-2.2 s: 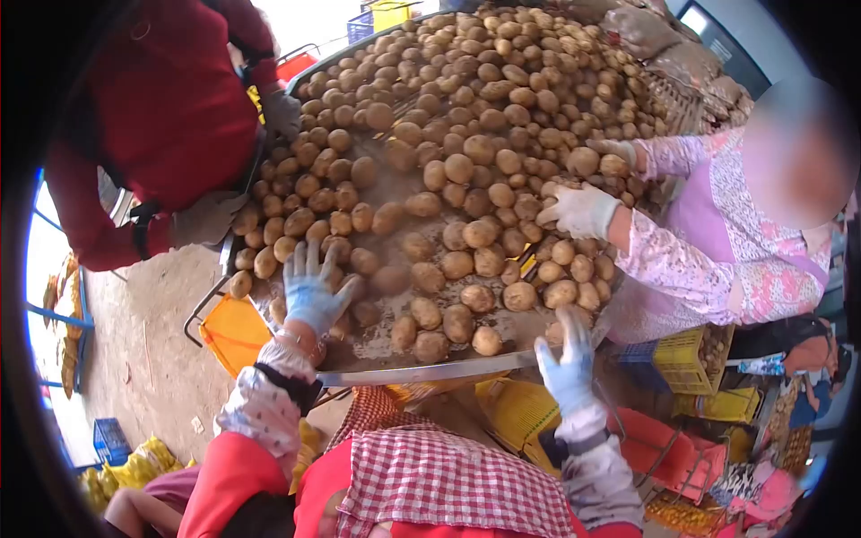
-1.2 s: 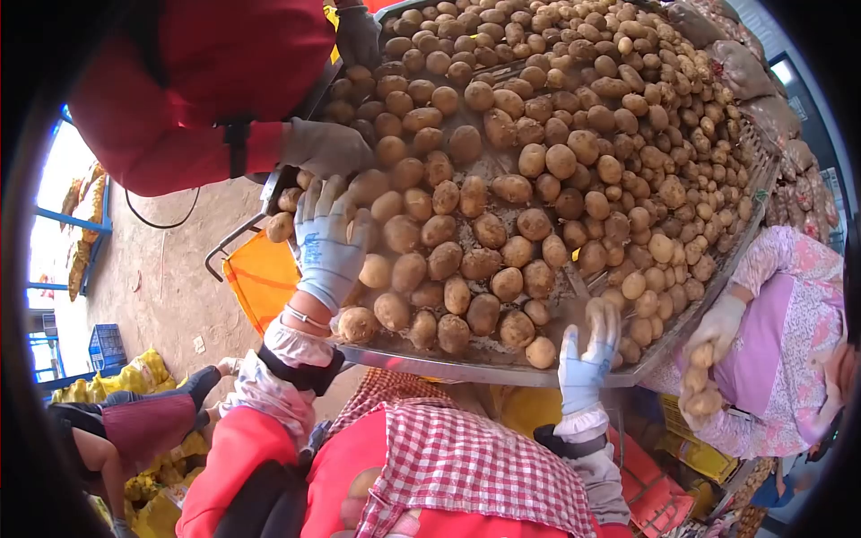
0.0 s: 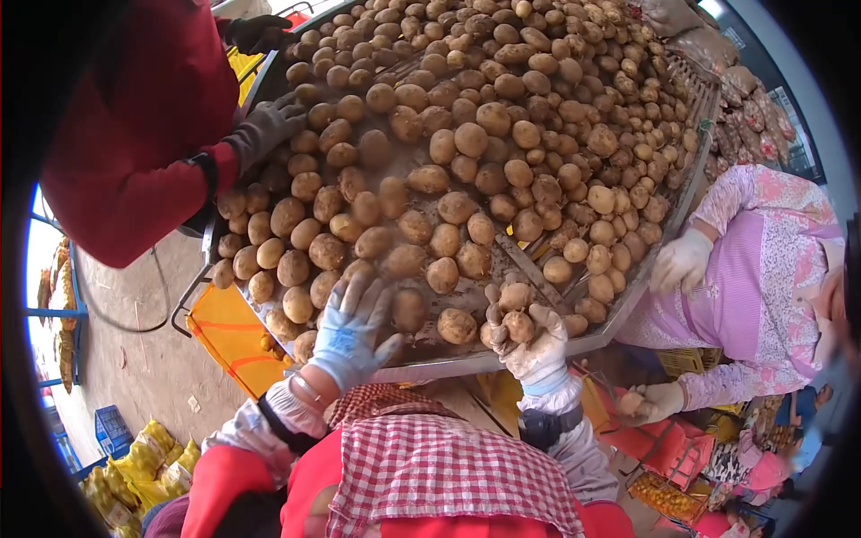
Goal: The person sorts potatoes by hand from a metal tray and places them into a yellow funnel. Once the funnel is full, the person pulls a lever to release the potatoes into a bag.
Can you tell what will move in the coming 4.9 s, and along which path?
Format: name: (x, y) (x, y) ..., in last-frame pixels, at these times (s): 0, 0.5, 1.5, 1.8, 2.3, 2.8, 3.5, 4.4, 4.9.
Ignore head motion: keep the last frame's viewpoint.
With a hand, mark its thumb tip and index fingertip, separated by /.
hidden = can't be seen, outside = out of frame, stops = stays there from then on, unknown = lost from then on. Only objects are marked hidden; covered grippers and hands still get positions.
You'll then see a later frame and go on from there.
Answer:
handful of potatoes: (514, 315) (520, 307) (589, 306) (595, 402) (612, 459) hidden hidden hidden hidden
left hand: (395, 343)/(387, 294) (429, 284)/(432, 237) (468, 287)/(486, 245) (449, 269)/(463, 220) (449, 275)/(463, 224) (372, 314)/(366, 269) (333, 247)/(317, 210) (491, 252)/(501, 215) (467, 249)/(469, 226)
right hand: (541, 305)/(514, 280) (567, 287)/(526, 278) (626, 300)/(595, 282) (636, 387)/(606, 379) (629, 448)/(619, 447) (712, 396)/(700, 384) (482, 308)/(500, 278) (567, 249)/(590, 239) (555, 273)/(566, 258)

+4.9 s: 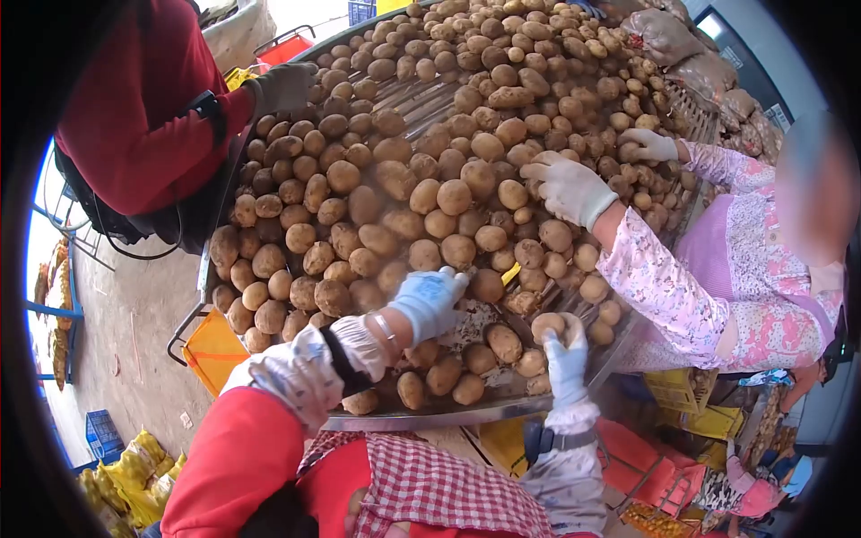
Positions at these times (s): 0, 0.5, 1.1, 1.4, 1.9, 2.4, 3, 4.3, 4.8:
handful of potatoes: (550, 328) (535, 333) (527, 340) (538, 357) (537, 368) (521, 369) (520, 372) (538, 432) (582, 455)
left hand: (456, 306)/(459, 283) (409, 292)/(401, 246) (527, 214)/(538, 198) (540, 318)/(553, 296) (427, 366)/(439, 330) (383, 249)/(393, 225) (349, 277)/(345, 250) (451, 382)/(461, 341) (393, 317)/(387, 279)
right hand: (544, 329)/(556, 313) (562, 336)/(543, 305) (518, 337)/(529, 322) (580, 325)/(544, 316) (522, 366)/(529, 358) (507, 369)/(519, 354) (508, 367)/(522, 351) (567, 424)/(537, 404) (606, 452)/(592, 422)

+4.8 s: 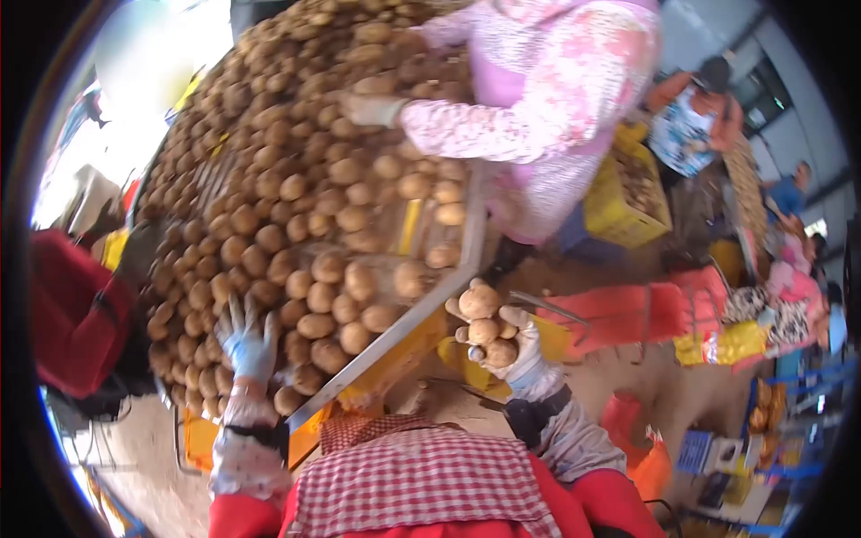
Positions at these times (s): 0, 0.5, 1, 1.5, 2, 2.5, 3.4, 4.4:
handful of potatoes: (487, 327) (674, 317) hidden hidden hidden hidden hidden hidden
handful of potatoes: hidden hidden hidden hidden hidden (376, 277) (349, 279) (364, 289)
left hand: (269, 320)/(248, 295) (277, 331)/(261, 306) (241, 351)/(209, 332) (277, 389)/(237, 360) (241, 367)/(213, 344) (206, 346)/(197, 347) (274, 307)/(257, 276) (278, 232)/(272, 213)
right hand: (509, 307)/(472, 289) (688, 325)/(674, 317) (434, 300)/(430, 288) (345, 338)/(364, 329) (309, 365)/(312, 359) (368, 281)/(365, 263) (353, 249)/(341, 257) (358, 244)/(347, 246)

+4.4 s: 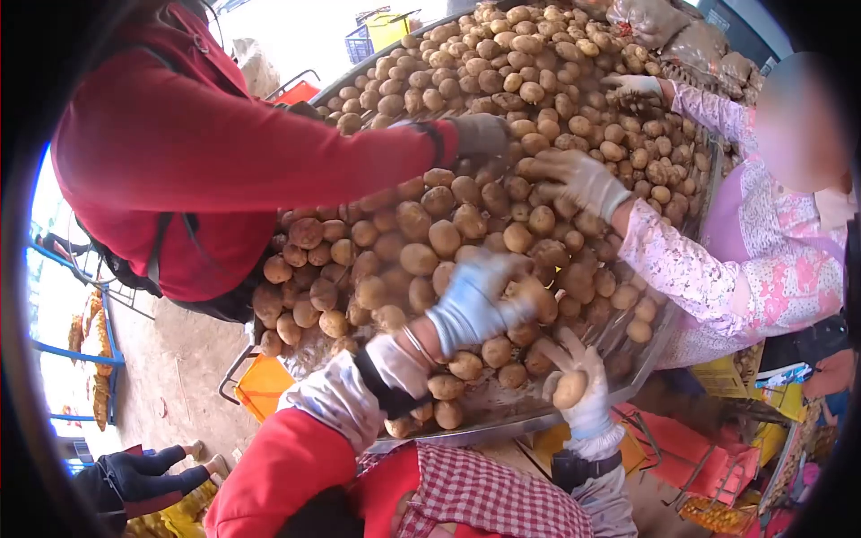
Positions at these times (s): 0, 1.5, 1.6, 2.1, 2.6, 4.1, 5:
handful of potatoes: (569, 389) (595, 369) (601, 369) (625, 454) (714, 483) hidden hidden
left hand: (531, 301)/(523, 267) (507, 251)/(509, 212) (509, 261)/(511, 218) (472, 365)/(484, 319) (408, 381)/(396, 349) (348, 396)/(323, 361) (380, 424)/(368, 383)
right hand: (590, 351)/(567, 335) (632, 354)/(595, 342) (638, 351)/(600, 341) (662, 443)/(635, 431) (719, 506)/(711, 490) (415, 439)/(409, 408) (441, 424)/(439, 384)

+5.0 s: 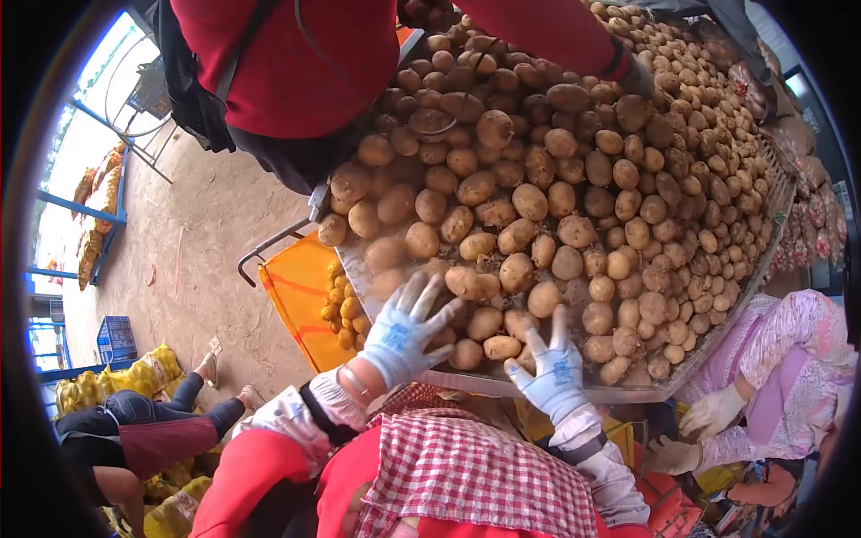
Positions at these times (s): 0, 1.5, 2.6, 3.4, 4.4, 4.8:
handful of potatoes: hidden hidden hidden (567, 303) (595, 347) (637, 339)
left hand: (447, 347)/(458, 297) (422, 281)/(412, 234) (447, 290)/(458, 254) (517, 277)/(532, 238) (495, 259)/(497, 220) (457, 160)/(459, 116)
right hand: (509, 367)/(524, 324) (544, 376)/(551, 378) (571, 359)/(580, 346) (557, 307)/(580, 287) (620, 337)/(593, 322) (681, 339)/(644, 308)

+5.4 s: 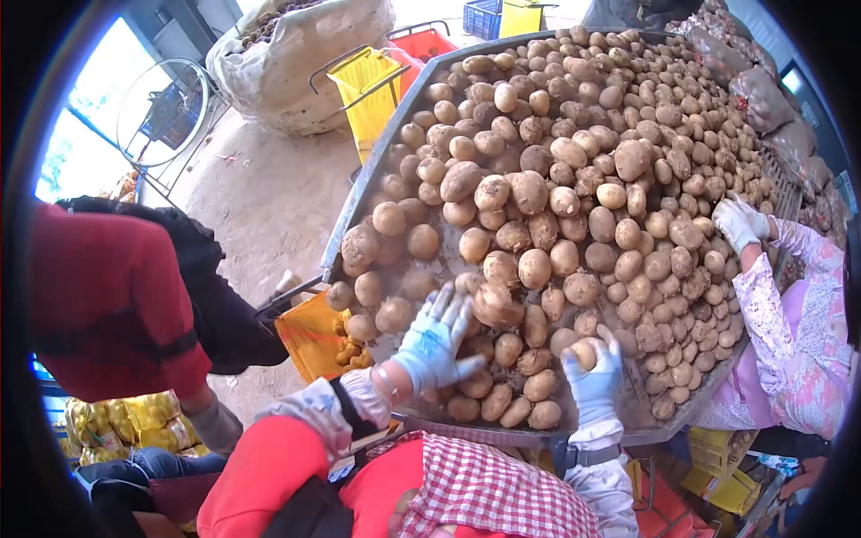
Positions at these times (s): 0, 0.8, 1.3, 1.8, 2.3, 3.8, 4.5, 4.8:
handful of potatoes: (583, 355) (579, 377) (592, 376) (617, 396) (608, 426) outside (658, 529) (649, 523)
left hand: (478, 353)/(470, 304) (445, 292)/(437, 242) (471, 202)/(453, 164) (450, 309)/(450, 273) (429, 298)/(444, 257) (547, 408)/(564, 372) (546, 401)/(555, 362) (542, 392)/(546, 353)
right hand: (560, 353)/(583, 345) (560, 377)/(586, 366) (568, 375)/(600, 360) (665, 396)/(620, 364) (651, 409)/(607, 390) outside/(707, 517) outside/(669, 517) (661, 534)/(663, 510)

